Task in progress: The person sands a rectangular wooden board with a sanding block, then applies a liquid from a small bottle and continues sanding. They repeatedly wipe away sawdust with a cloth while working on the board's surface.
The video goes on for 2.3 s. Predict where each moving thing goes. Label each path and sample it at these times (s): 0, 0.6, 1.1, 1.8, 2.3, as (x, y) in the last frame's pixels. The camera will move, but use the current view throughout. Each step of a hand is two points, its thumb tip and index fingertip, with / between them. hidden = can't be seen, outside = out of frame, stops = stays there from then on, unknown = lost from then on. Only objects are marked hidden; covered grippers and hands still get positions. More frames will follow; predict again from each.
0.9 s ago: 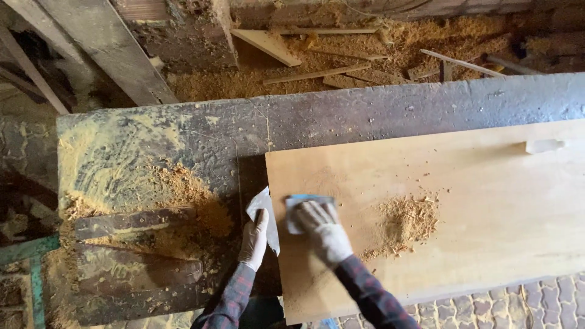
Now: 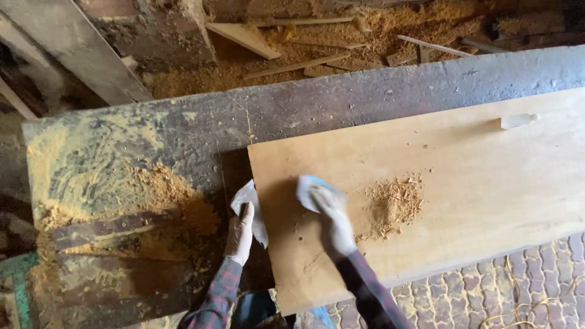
blue-grey cloth: (316, 194) (328, 180) (304, 174) (292, 195) (288, 215)
right hand: (319, 209)/(311, 190) (321, 206)/(317, 183) (314, 196)/(305, 174) (297, 226)/(292, 198) (299, 234)/(284, 208)

